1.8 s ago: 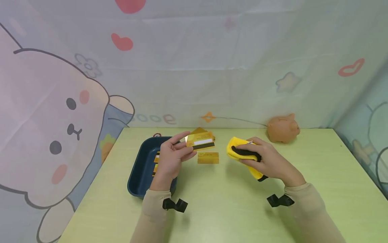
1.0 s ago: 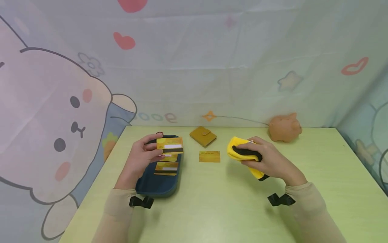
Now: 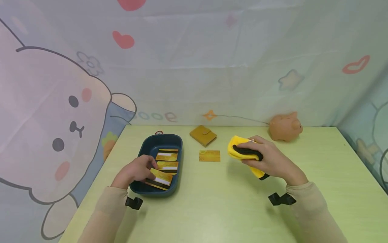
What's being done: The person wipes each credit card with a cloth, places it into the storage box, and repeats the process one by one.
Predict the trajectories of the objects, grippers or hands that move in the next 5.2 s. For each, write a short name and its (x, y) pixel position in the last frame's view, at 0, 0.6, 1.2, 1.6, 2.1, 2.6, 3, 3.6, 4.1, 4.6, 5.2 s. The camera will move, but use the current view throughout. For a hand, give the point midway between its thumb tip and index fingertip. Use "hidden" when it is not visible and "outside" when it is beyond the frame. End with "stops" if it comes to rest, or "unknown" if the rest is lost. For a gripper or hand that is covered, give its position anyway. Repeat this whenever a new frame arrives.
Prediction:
left hand: (157, 171) (158, 172) (165, 162) (186, 152) (214, 153) (210, 150) (208, 152) (207, 153) (209, 154) (211, 157) (212, 151)

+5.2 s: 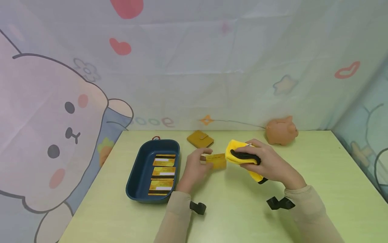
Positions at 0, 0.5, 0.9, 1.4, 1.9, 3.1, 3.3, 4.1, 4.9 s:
gold credit card: (214, 161) (216, 156) (217, 157) (215, 154) (213, 152) (213, 150) (213, 151) (217, 148) (219, 153)
yellow and black cloth: (243, 156) (239, 156) (237, 155) (229, 157) (231, 157) (244, 154) (245, 153) (247, 151) (246, 149)
left hand: (210, 156) (209, 149) (212, 152) (216, 152) (213, 149) (204, 145) (205, 146) (209, 151) (210, 148)
right hand: (234, 158) (231, 159) (229, 157) (222, 159) (225, 159) (239, 155) (240, 154) (241, 153) (239, 151)

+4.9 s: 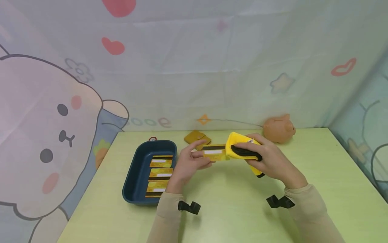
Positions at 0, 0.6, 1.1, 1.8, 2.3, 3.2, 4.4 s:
gold credit card: (216, 153) (217, 164) (208, 155) (214, 152) (214, 151) (184, 156) (157, 182)
yellow and black cloth: (243, 149) (230, 154) (227, 155) (233, 153) (237, 154) (253, 158) (280, 174)
left hand: (207, 149) (216, 152) (217, 151) (210, 147) (206, 145) (177, 150) (152, 174)
right hand: (236, 151) (223, 155) (221, 157) (229, 155) (231, 155) (245, 157) (269, 160)

